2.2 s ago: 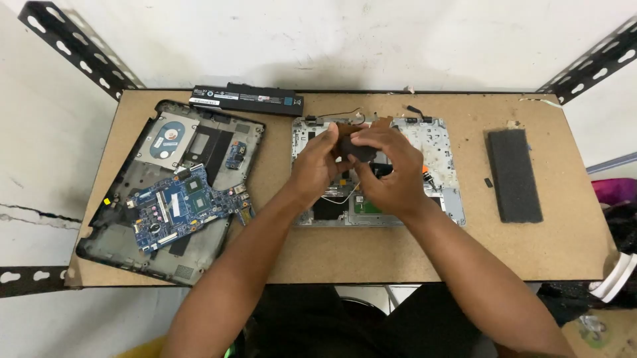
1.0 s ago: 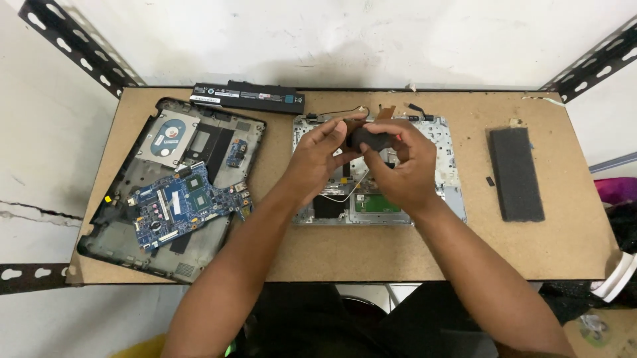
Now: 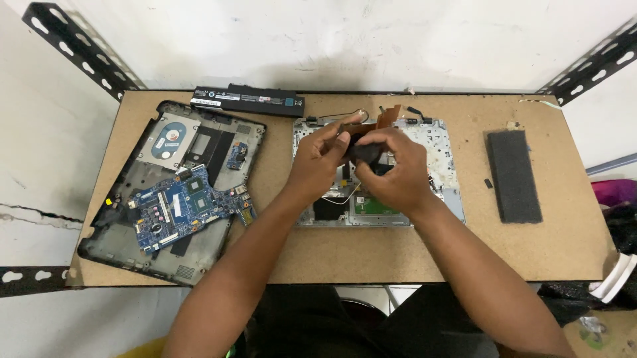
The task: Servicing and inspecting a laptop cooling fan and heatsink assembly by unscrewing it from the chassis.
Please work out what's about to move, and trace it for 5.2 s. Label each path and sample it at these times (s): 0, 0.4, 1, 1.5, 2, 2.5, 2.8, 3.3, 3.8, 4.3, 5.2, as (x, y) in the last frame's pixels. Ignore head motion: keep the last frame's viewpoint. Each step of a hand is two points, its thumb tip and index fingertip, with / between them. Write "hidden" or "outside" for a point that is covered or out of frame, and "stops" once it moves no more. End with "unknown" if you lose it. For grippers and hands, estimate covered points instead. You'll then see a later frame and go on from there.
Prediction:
small crumpled black sponge: (367, 152) (374, 145) (370, 142) (368, 145) (364, 134) (362, 144) (369, 134) (376, 146) (372, 141) (369, 139) (366, 149)
left hand: (345, 130)/(358, 111) (346, 126)/(358, 107) (346, 129)/(354, 111) (348, 132)/(356, 113) (344, 129)/(347, 108) (342, 127)/(347, 108) (342, 127)/(348, 110) stops
right hand: (360, 156)/(362, 142) (367, 146)/(373, 133) (363, 143)/(368, 131) (359, 147)/(366, 135) (368, 135)/(366, 123) (360, 149)/(360, 132) (375, 137)/(372, 113) (367, 136)/(364, 126) (362, 138)/(363, 127) (365, 140)/(364, 127) (360, 146)/(353, 132)

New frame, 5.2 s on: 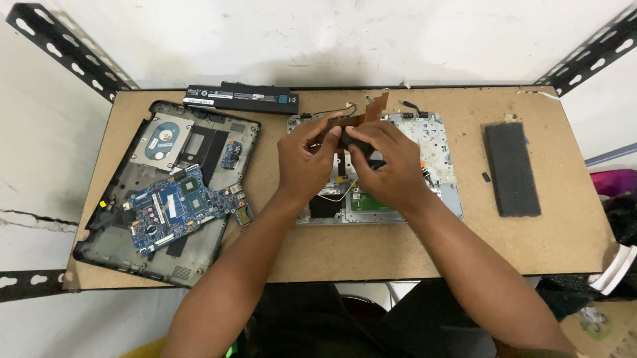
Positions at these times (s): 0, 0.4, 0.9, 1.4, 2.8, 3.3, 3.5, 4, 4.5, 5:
copper heatsink and cooling fan assembly: (354, 121) (354, 121) (357, 124) (355, 121) (359, 125) (349, 136) (346, 140) (340, 148) (336, 155) (330, 152)
small crumpled black sponge: (359, 145) (360, 143) (364, 146) (368, 137) (373, 144) (369, 156) (370, 142) (364, 153) (359, 156) (347, 152)
left hand: (338, 127)/(340, 110) (341, 132)/(343, 112) (342, 132)/(343, 113) (344, 129)/(346, 109) (348, 137)/(349, 118) (340, 139)/(347, 131) (342, 141)/(350, 132) (337, 139)/(346, 141) (334, 140)/(344, 144) (329, 133)/(341, 137)
right hand: (353, 142)/(346, 128) (354, 138)/(345, 126) (357, 146)/(351, 130) (363, 135)/(362, 120) (364, 139)/(365, 129) (359, 150)/(358, 144) (359, 139)/(360, 126) (352, 151)/(348, 133) (349, 152)/(345, 139) (336, 157)/(336, 138)

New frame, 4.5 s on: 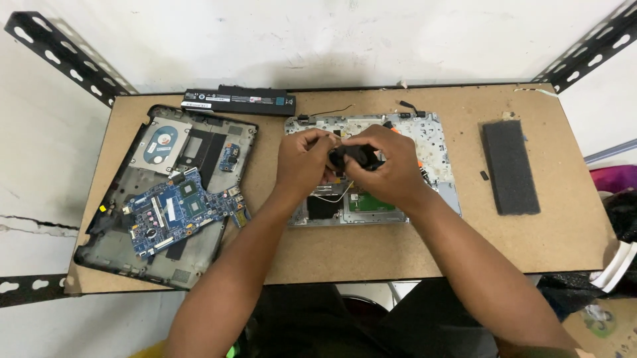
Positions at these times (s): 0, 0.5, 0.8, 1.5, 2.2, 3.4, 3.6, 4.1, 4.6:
copper heatsink and cooling fan assembly: (333, 156) (327, 153) (328, 147) (334, 153) (333, 154) (352, 140) (349, 140) (342, 127) (344, 126)
small crumpled black sponge: (356, 156) (343, 153) (347, 161) (348, 153) (349, 153) (401, 118) (406, 112) (396, 118) (378, 128)
left hand: (331, 141)/(341, 145) (326, 134)/(338, 138) (322, 129)/(334, 130) (330, 134)/(341, 133) (330, 135)/(342, 136) (325, 127)/(337, 125) (319, 124)/(332, 121) (329, 132)/(322, 117) (332, 134)/(323, 117)
right hand: (346, 153)/(341, 140) (333, 158)/(332, 139) (347, 156)/(331, 146) (359, 144)/(340, 143) (355, 145)/(334, 141) (394, 113)/(394, 102) (406, 109)/(410, 95) (383, 120)/(403, 113) (366, 135)/(386, 116)

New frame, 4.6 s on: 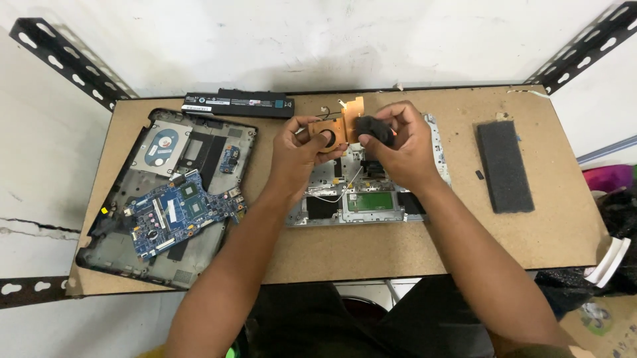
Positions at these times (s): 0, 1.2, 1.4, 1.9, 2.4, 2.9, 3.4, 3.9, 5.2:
copper heatsink and cooling fan assembly: (340, 128) (347, 139) (350, 142) (347, 136) (345, 132) (342, 131) (352, 130) (348, 129) (351, 136)
small crumpled black sponge: (374, 129) (372, 132) (376, 127) (383, 120) (391, 121) (385, 133) (384, 125) (380, 124) (375, 129)
left hand: (329, 136)/(320, 120) (337, 142)/(329, 129) (343, 144)/(335, 129) (335, 141)/(331, 127) (334, 139)/(330, 127) (332, 141)/(328, 133) (335, 149)/(323, 108) (330, 142)/(332, 122) (335, 144)/(338, 123)
right hand: (363, 137)/(381, 118) (367, 127)/(373, 127) (367, 122)/(374, 121) (386, 115)/(388, 116) (397, 108)/(398, 117) (386, 113)/(381, 118) (379, 117)/(395, 120) (374, 116)/(392, 118) (371, 126)/(387, 122)

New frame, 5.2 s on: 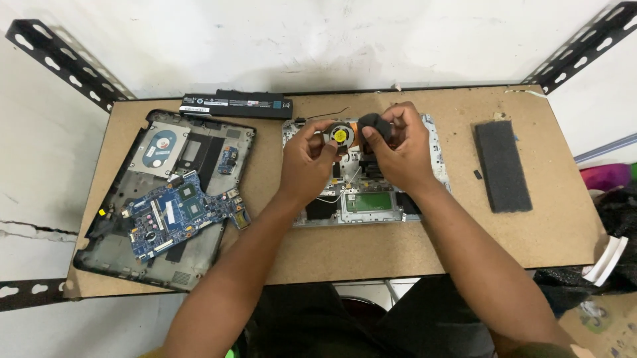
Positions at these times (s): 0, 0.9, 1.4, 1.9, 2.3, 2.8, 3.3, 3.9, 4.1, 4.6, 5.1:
copper heatsink and cooling fan assembly: (349, 135) (369, 121) (366, 130) (366, 130) (361, 131) (366, 131) (371, 126) (370, 123) (372, 124) (368, 123) (372, 131)
small crumpled black sponge: (374, 128) (395, 121) (398, 116) (397, 120) (388, 124) (392, 121) (398, 117) (393, 120) (396, 117) (387, 126) (399, 114)
left hand: (334, 144)/(336, 122) (356, 99)/(371, 105) (349, 121)/(357, 108) (349, 121)/(358, 108) (345, 121)/(357, 107) (347, 121)/(356, 107) (353, 119)/(359, 115) (355, 114)/(360, 106) (358, 118)/(364, 106) (352, 116)/(358, 106) (354, 117)/(362, 115)
right hand: (370, 125)/(386, 122) (385, 116)/(406, 116) (397, 114)/(415, 107) (401, 113)/(416, 112) (381, 122)/(403, 118) (388, 120)/(406, 119) (396, 112)/(414, 114) (385, 118)/(405, 117) (386, 114)/(405, 115) (379, 126)/(397, 125) (398, 110)/(415, 114)

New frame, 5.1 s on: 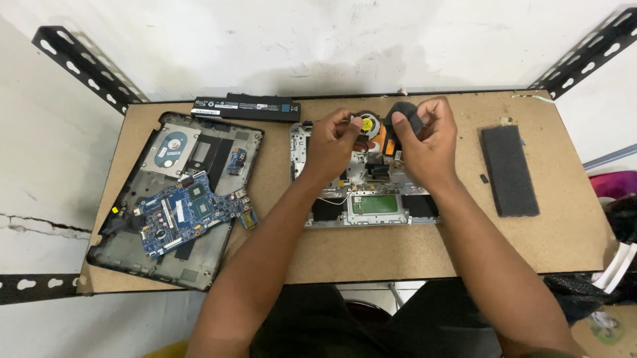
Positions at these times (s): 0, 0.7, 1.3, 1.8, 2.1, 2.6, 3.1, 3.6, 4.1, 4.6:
copper heatsink and cooling fan assembly: (377, 133) (376, 130) (372, 121) (369, 112) (375, 109) (387, 116) stops
small crumpled black sponge: (404, 117) (404, 119) (432, 118) (412, 127) (425, 121) (445, 113) stops
left hand: (360, 120)/(368, 118) (361, 117)/(366, 110) (352, 113)/(357, 107) (348, 108)/(352, 101) (353, 109)/(356, 101) (372, 128)/(371, 122) (372, 132)/(369, 110) (374, 134)/(376, 120) (369, 127)/(366, 123) (371, 129)/(371, 129)
right hand: (403, 113)/(420, 117) (400, 115)/(421, 117) (421, 113)/(443, 111) (389, 123)/(394, 116) (398, 118)/(406, 110) (419, 103)/(425, 99) (419, 102)/(425, 102) (418, 101)/(426, 101) (418, 101)/(425, 103) (412, 104)/(421, 104)

